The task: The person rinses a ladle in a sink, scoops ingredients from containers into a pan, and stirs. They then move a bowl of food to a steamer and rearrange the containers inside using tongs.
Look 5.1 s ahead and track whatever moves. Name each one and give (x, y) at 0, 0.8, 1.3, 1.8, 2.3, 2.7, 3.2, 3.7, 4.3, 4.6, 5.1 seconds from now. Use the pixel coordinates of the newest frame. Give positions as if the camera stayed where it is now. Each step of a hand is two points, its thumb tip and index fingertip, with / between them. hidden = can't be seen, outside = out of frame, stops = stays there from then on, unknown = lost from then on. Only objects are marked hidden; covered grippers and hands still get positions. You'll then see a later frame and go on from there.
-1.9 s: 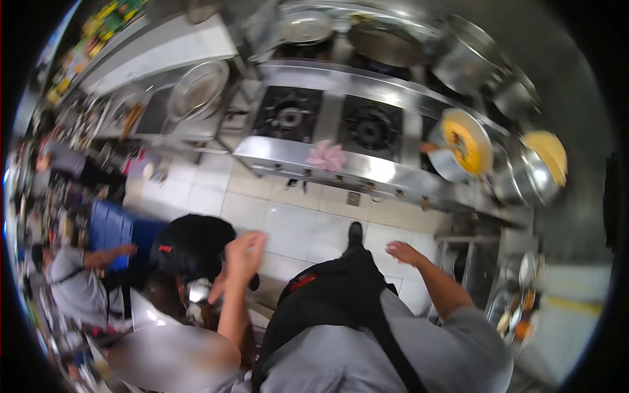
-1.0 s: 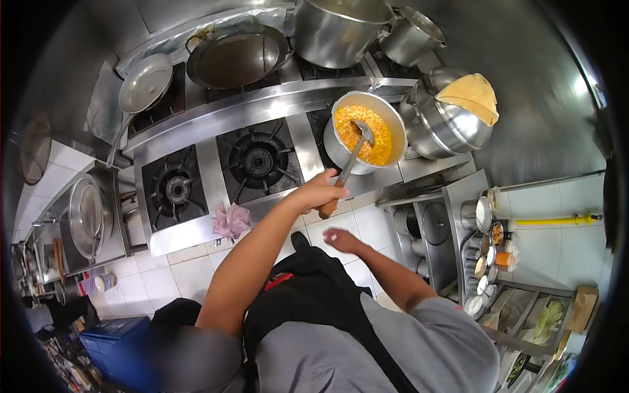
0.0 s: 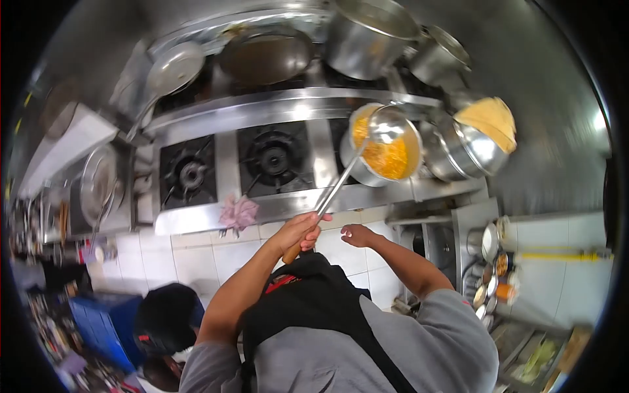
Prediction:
steel ladle with wooden handle: (351, 167) (99, 276) (82, 266) (66, 208) (76, 217) (76, 224) (78, 222) (71, 221) (72, 224) (100, 234) (94, 250)
left hand: (317, 214)/(331, 221) (117, 332)/(120, 328) (86, 288)/(89, 285) (68, 221)/(65, 222) (76, 236)/(75, 232) (69, 239)/(70, 234) (81, 248)/(76, 241) (74, 246)/(69, 239) (69, 246)/(72, 239) (101, 258)/(99, 254) (103, 268)/(102, 261)
right hand: (344, 239)/(345, 234) (207, 266)/(210, 264) (155, 248)/(164, 243) (175, 238)/(180, 238) (199, 267)/(200, 265) (152, 242)/(157, 245) (196, 248)/(200, 251) (165, 249)/(171, 250) (166, 253)/(173, 253) (177, 253)/(184, 254) (191, 239)/(196, 237)

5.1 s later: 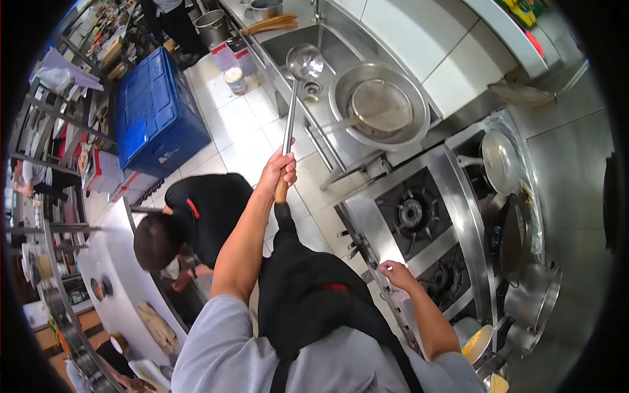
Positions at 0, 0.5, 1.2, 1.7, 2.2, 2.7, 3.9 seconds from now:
steel ladle with wooden handle: (292, 113) (295, 258) (299, 316) (301, 311) (292, 319) (277, 323) (302, 316)
grey frying pan with dark handle: hidden hidden hidden (355, 258) (328, 271) (330, 280) hidden
left hand: (294, 158)/(297, 146) (295, 287)/(293, 290) (301, 341)/(300, 341) (303, 339)/(302, 338) (294, 341)/(293, 343) (278, 343)/(275, 343) (297, 345)/(294, 346)
right hand: (381, 269)/(381, 268) (369, 332)/(370, 334) (356, 239)/(355, 242) (348, 260)/(351, 261) (331, 322)/(334, 322) (338, 333)/(342, 330) (443, 208)/(431, 195)

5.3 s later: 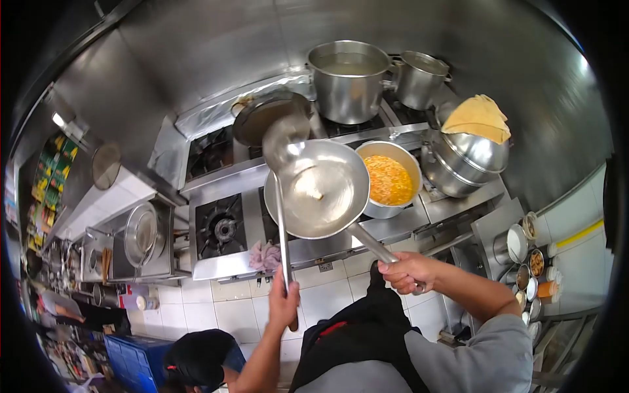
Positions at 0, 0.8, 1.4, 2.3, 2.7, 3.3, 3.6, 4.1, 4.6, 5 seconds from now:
steel ladle with wooden handle: (280, 206) (354, 59) (362, 53) (376, 110) (352, 57) (356, 54) (370, 58) (388, 112) (359, 54) (355, 62)
silver frying pan with metal handle: (317, 189) (387, 115) (387, 108) stops
left hand: (297, 285)/(284, 266) (350, 71)/(348, 74) (351, 49)/(351, 54) (359, 151)/(355, 125) (340, 72)/(340, 63) (346, 50)/(344, 52) (348, 52)/(353, 59) (379, 135)/(373, 124) (343, 73)/(346, 62) (352, 60)/(349, 62)
right hand: (382, 267)/(393, 270) (437, 168)/(439, 171) (426, 156)/(435, 160) (432, 161)/(443, 167) (432, 165)/(438, 168) (427, 163)/(431, 164) (427, 159)/(436, 163) (433, 160)/(444, 166) (438, 165)/(443, 167) (432, 161)/(437, 163)

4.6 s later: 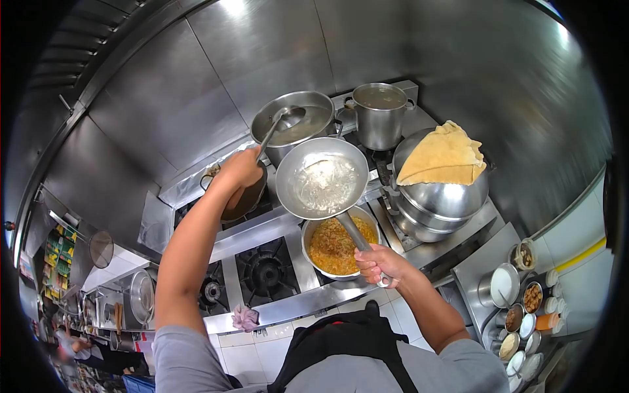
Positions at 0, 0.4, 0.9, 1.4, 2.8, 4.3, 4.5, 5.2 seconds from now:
steel ladle with wooden handle: (269, 136) (271, 142) (253, 157) (273, 218) (235, 183) (229, 301) (233, 298) (234, 300)
silver frying pan with metal handle: (322, 178) (319, 180) (315, 180) (318, 181) (303, 190) (264, 268) stops
left hand: (253, 167)/(259, 148) (268, 141)/(264, 145) (229, 163)/(233, 170) (256, 258)/(259, 232) (205, 200)/(221, 197) (232, 324)/(233, 320) (238, 325)/(236, 315) (108, 340)/(103, 338)
right hand: (358, 256)/(366, 256) (353, 251)/(361, 252) (346, 251)/(359, 254) (351, 253)/(358, 254) (345, 263)/(349, 260) (284, 321)/(286, 321) (288, 313)/(281, 322) (280, 323)/(283, 324)

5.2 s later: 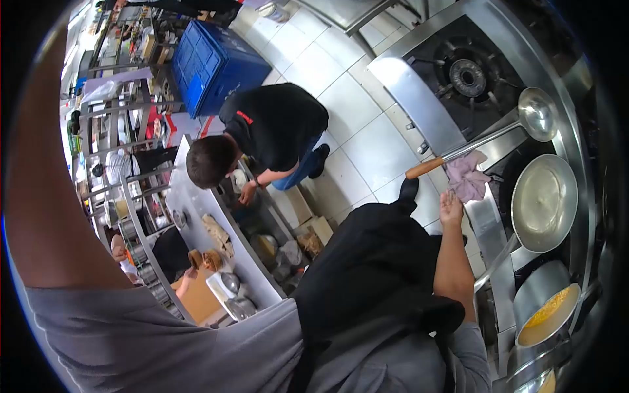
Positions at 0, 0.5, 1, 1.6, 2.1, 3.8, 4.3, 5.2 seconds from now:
steel ladle with wooden handle: (484, 140) (484, 140) (484, 140) (484, 140) (484, 140) (484, 140) (484, 140) (483, 386)
red stove lighter: hidden hidden (362, 205) (499, 208) (495, 203) hidden hidden hidden
left hand: (156, 1)/outside (110, 34)/(106, 19) (369, 224)/(363, 186) (493, 227)/(494, 211) (486, 216)/(492, 210) (481, 91)/(484, 74) (466, 171)/(465, 168) outside
right hand: (459, 195)/(454, 192) (455, 189)/(456, 189) (455, 182)/(455, 191) (445, 284)/(446, 282) (489, 286)/(481, 276) (438, 323)/(435, 324) (401, 353)/(397, 350) outside

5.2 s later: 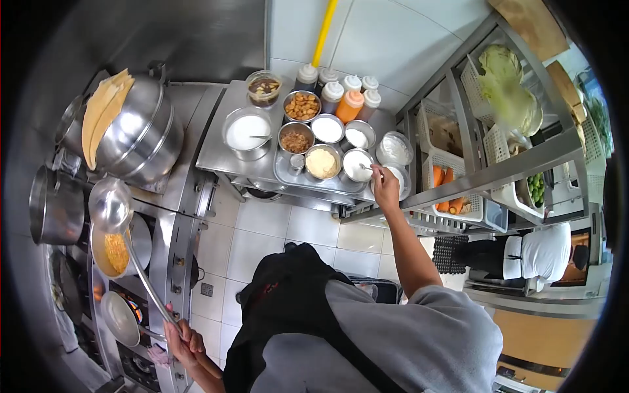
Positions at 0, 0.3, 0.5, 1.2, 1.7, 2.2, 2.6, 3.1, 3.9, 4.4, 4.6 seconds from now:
steel ladle with wooden handle: (136, 263) (164, 220) (184, 213) (242, 202) (267, 197) (286, 200) (296, 203) (296, 202) (258, 211) (266, 206) (265, 208)
small metal spoon: (369, 167) (376, 163) (371, 149) (336, 131) (332, 131) (370, 164) (368, 168) (360, 156) (331, 166) stops
left hand: (168, 325)/(168, 308) (186, 286)/(187, 268) (204, 277)/(207, 261) (255, 266)/(256, 253) (274, 260)/(272, 246) (291, 260)/(289, 247) (300, 261)/(298, 248) (302, 259)/(301, 247) (269, 271)/(270, 258) (275, 265)/(276, 253) (275, 266)/(275, 255)
right hand: (377, 169)/(375, 167) (388, 173)/(385, 170) (388, 161)/(381, 161) (355, 130)/(347, 132) (368, 130)/(358, 133) (385, 164)/(380, 166) (391, 170)/(382, 172) (390, 157)/(380, 158) (346, 164)/(342, 167) (352, 162)/(343, 165) (354, 162)/(346, 165)

